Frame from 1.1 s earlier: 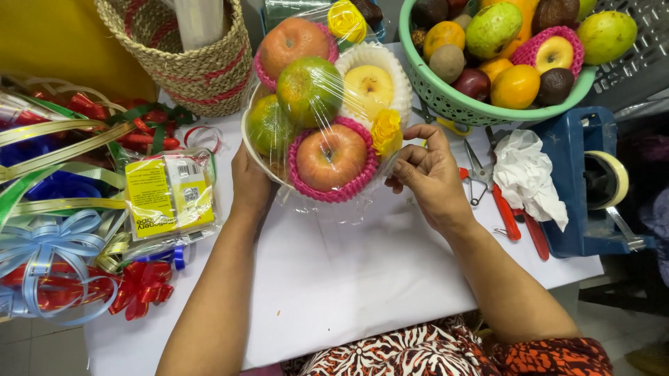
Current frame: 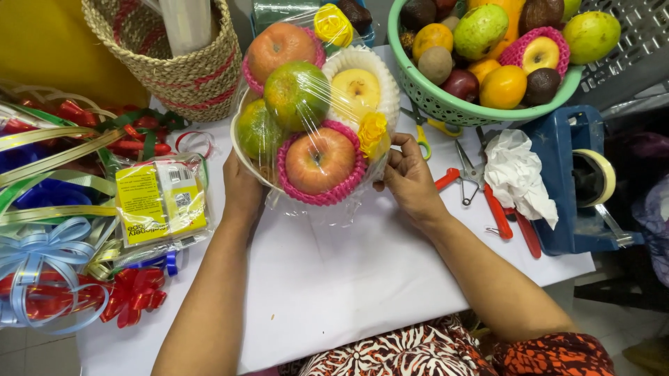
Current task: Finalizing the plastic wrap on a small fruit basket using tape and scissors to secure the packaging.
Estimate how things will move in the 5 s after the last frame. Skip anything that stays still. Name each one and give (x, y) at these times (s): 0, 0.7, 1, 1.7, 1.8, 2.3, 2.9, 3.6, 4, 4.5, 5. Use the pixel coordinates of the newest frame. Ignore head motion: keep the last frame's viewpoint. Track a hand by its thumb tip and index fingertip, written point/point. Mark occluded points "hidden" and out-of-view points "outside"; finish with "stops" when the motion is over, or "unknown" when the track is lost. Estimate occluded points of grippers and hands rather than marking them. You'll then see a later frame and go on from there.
strip of clear tape: (610, 222) (606, 215) (605, 213) (617, 215) (619, 217) (614, 229) (612, 227) (622, 242) hidden hidden hidden
left hand: (245, 142)/(266, 135) (250, 140)/(267, 137) (239, 139)/(266, 138) (246, 141)/(266, 141) (247, 141)/(266, 141) (245, 140)/(265, 137) (244, 141)/(265, 138) (255, 148)/(268, 153) (258, 151)/(272, 142) stops
right hand: (376, 163)/(383, 142) (599, 189)/(600, 184) (622, 216)/(618, 223) (628, 223)/(632, 231) (633, 227)/(637, 238) (631, 243)/(623, 252) (623, 247)/(625, 250) (647, 245)/(646, 243) (426, 137)/(418, 133) (402, 130)/(404, 112) (390, 129)/(390, 118)

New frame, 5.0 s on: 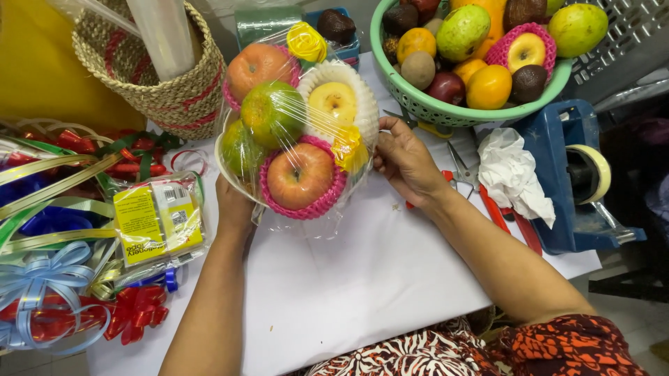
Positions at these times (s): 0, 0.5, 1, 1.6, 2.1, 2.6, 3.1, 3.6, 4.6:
plastic-wrapped small fruit basket: (295, 132) (294, 133) (294, 136) (297, 135) (298, 132) (298, 131) (298, 128) (299, 128) (303, 117)
left hand: (246, 165)/(262, 155) (247, 165)/(263, 155) (247, 164)/(264, 155) (246, 164)/(263, 154) (244, 163)/(261, 153) (244, 164)/(262, 154) (242, 161)/(259, 152) (237, 159)/(258, 149) (233, 156)/(251, 148)
right hand: (374, 137)/(375, 126) (364, 139)/(363, 133) (364, 146)/(360, 149) (373, 157)/(373, 133) (366, 180)/(354, 147) (371, 175)/(358, 146) (393, 143)/(348, 123) (410, 143)/(354, 118) (360, 178)/(384, 100)

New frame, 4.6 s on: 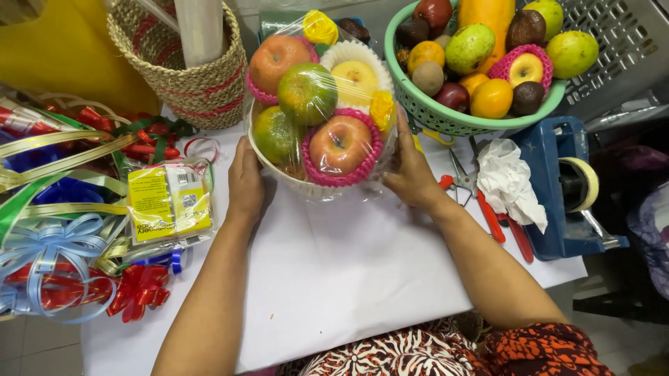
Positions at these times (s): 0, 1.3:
right hand: (369, 174)/(398, 101) (410, 140)/(413, 103)

